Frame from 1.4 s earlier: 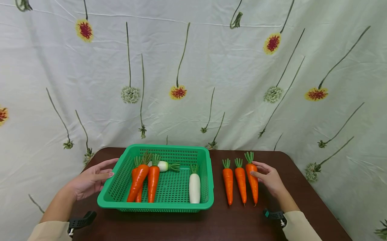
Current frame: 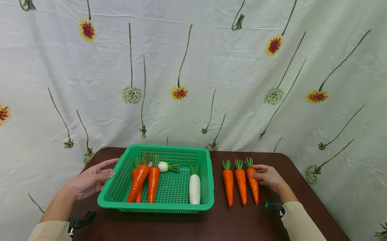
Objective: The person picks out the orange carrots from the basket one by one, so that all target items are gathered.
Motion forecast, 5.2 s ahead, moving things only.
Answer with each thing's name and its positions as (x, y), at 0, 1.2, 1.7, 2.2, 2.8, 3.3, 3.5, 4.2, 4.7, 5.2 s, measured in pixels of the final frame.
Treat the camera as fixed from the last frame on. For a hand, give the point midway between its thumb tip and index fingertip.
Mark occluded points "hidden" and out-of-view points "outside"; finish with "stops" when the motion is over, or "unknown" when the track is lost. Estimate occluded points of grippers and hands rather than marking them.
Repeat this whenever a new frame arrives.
right hand: (242, 171) (245, 165) (239, 159) (222, 160) (203, 164) (197, 162) (193, 162) (182, 161) (169, 158) (156, 159)

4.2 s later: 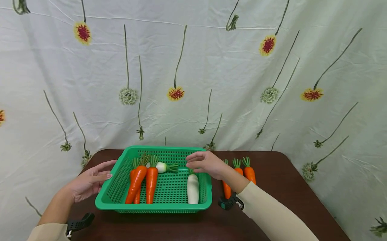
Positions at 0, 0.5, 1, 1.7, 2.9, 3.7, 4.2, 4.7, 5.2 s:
orange carrot: (151, 182) (151, 182) (151, 182) (151, 182) (152, 182) (155, 182) (157, 179) (167, 171) (183, 163)
right hand: (179, 162) (167, 159) (154, 160) (146, 164) (140, 173) (145, 171) (149, 167) (158, 158) (174, 149)

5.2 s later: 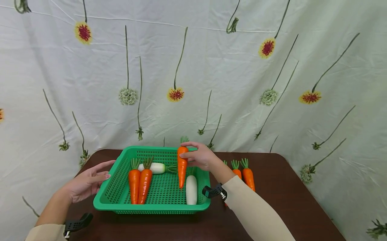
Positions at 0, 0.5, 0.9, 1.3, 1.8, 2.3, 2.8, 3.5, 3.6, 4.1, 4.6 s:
orange carrot: (182, 163) (198, 162) (211, 165) (224, 167) (236, 170) (249, 173) (255, 176) (258, 182) (258, 182) stops
right hand: (173, 150) (189, 148) (203, 149) (216, 151) (227, 154) (239, 159) (246, 163) (249, 170) stops

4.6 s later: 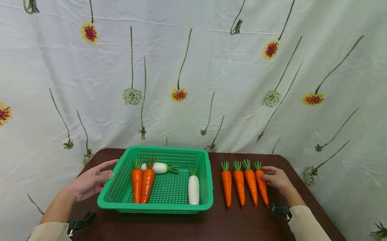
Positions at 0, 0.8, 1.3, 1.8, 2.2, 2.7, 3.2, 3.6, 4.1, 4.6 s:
right hand: (252, 172) (251, 173) (249, 164) (234, 158) (221, 159) (211, 161) (201, 162) (194, 163) (180, 165) (167, 165)

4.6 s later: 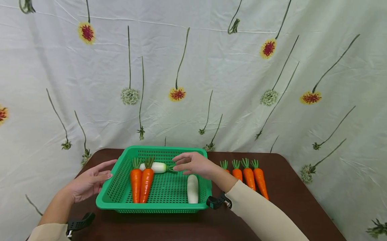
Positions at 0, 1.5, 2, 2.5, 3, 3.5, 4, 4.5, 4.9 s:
glossy orange carrot with darker leaves: (146, 183) (146, 183) (146, 183) (146, 183) (148, 182) (152, 182) (155, 178) (162, 173) (171, 170)
right hand: (166, 165) (136, 170) (136, 172) (136, 175) (139, 174) (141, 172) (144, 167) (150, 160) (158, 157)

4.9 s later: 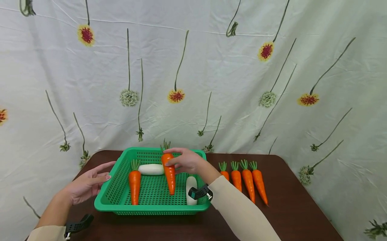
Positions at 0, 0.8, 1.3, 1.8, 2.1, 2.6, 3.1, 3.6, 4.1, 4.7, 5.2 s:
glossy orange carrot with darker leaves: (169, 171) (199, 165) (215, 167) (232, 170) (243, 173) (260, 178) (268, 179) (269, 182) stops
right hand: (157, 158) (189, 152) (206, 154) (222, 157) (232, 161) (249, 165) (258, 166) (260, 171) (261, 173) (261, 174) (261, 170)

